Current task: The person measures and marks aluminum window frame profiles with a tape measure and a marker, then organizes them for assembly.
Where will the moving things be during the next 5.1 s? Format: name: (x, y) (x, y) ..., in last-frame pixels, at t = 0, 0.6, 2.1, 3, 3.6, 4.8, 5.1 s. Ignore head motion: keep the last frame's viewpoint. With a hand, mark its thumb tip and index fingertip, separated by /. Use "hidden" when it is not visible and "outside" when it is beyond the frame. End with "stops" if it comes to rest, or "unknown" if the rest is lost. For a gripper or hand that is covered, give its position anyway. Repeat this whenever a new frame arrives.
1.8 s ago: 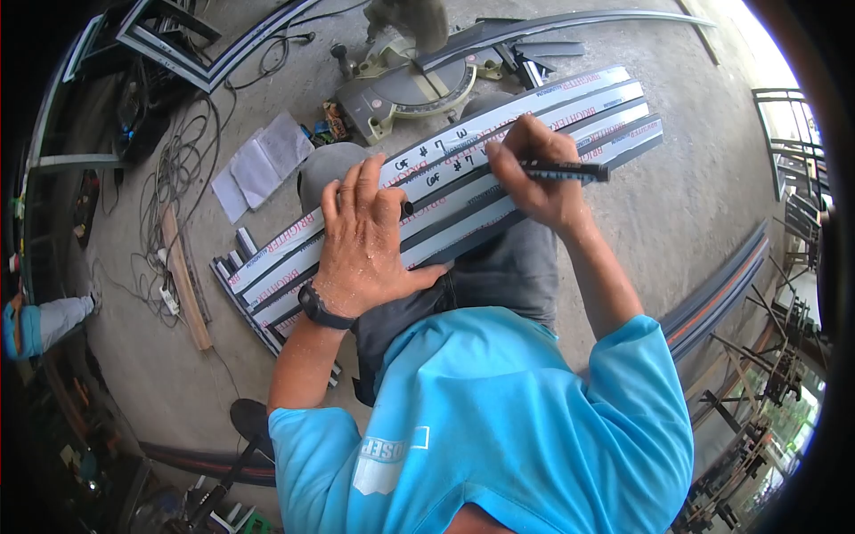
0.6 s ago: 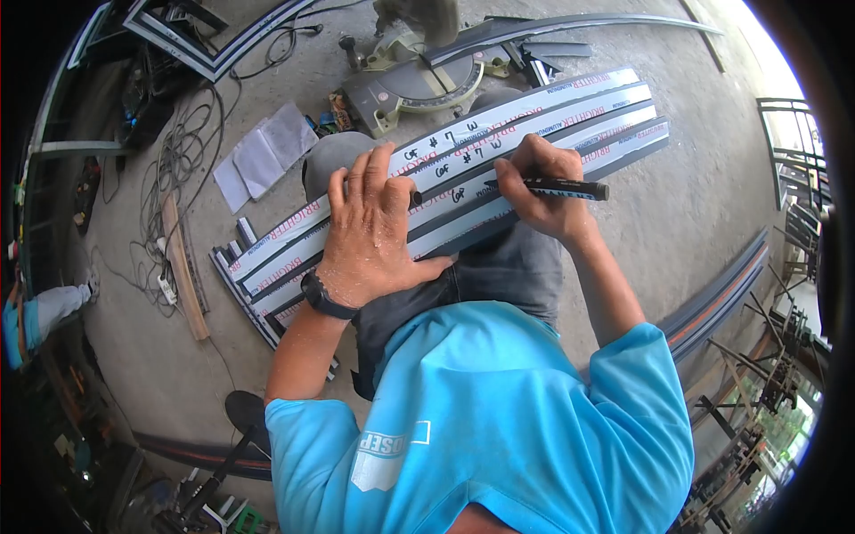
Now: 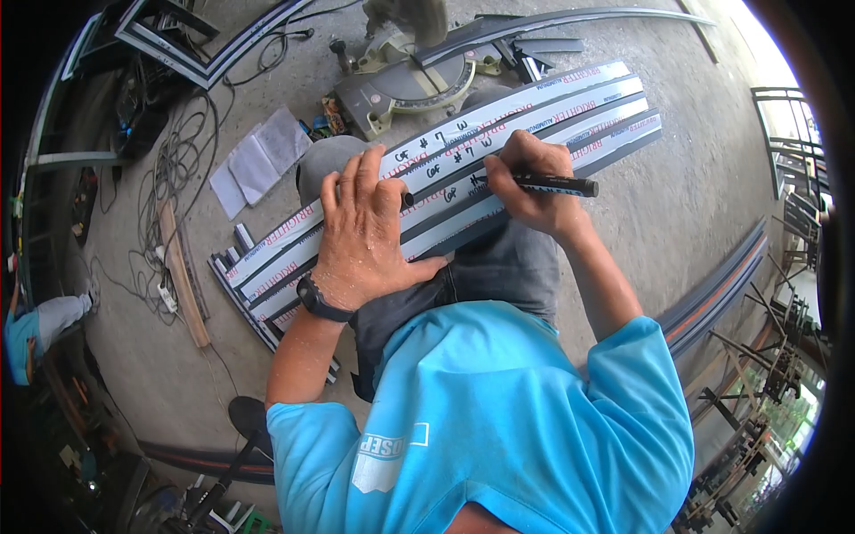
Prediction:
black marker pen: (540, 183) (549, 180) (540, 223) (561, 214) (573, 211) (592, 195) (595, 166)
bundle of four film-covered aluminum profiles: (448, 184) (450, 184) (447, 191) (456, 189) (458, 191) (465, 186) (468, 174)
right hand: (487, 167)/(513, 176) (498, 163)/(521, 173) (486, 203)/(511, 211) (508, 194)/(532, 203) (522, 188)/(546, 198) (544, 166)/(557, 177) (571, 137)/(538, 143)

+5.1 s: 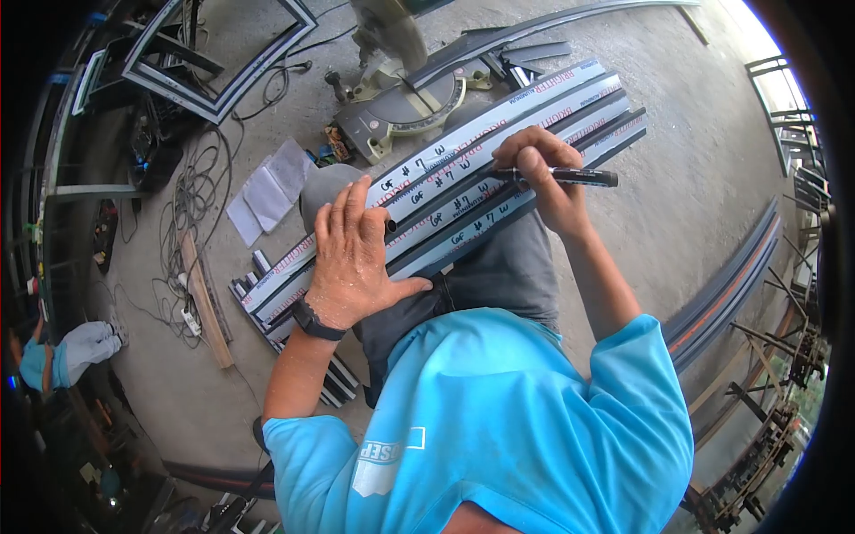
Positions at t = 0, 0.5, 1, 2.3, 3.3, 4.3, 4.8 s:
black marker pen: (558, 175) (545, 207) (522, 206) (505, 291) (296, 328) (317, 310) (292, 307)
bundle of four film-covered aluminum profiles: (441, 198) (436, 195) (376, 274) (404, 283) (280, 329) (293, 322) (273, 328)
bundle of dark and silver aluminum profiles: (287, 340) (287, 340) (287, 340) (287, 340) (287, 340) (302, 317) (281, 320)
black marker cap: (390, 226) (381, 202) hidden hidden hidden hidden hidden
left hand: (418, 279)/(386, 213) (416, 252)/(378, 193) (485, 285)/(466, 229) (413, 305)/(424, 229) (286, 344)/(269, 343) (281, 325)/(292, 328) (248, 336)/(264, 326)
right hand: (528, 150)/(503, 159) (522, 191)/(493, 191) (513, 174)/(473, 153) (474, 276)/(467, 247) (286, 339)/(291, 325) (311, 315)/(310, 314) (281, 313)/(284, 318)

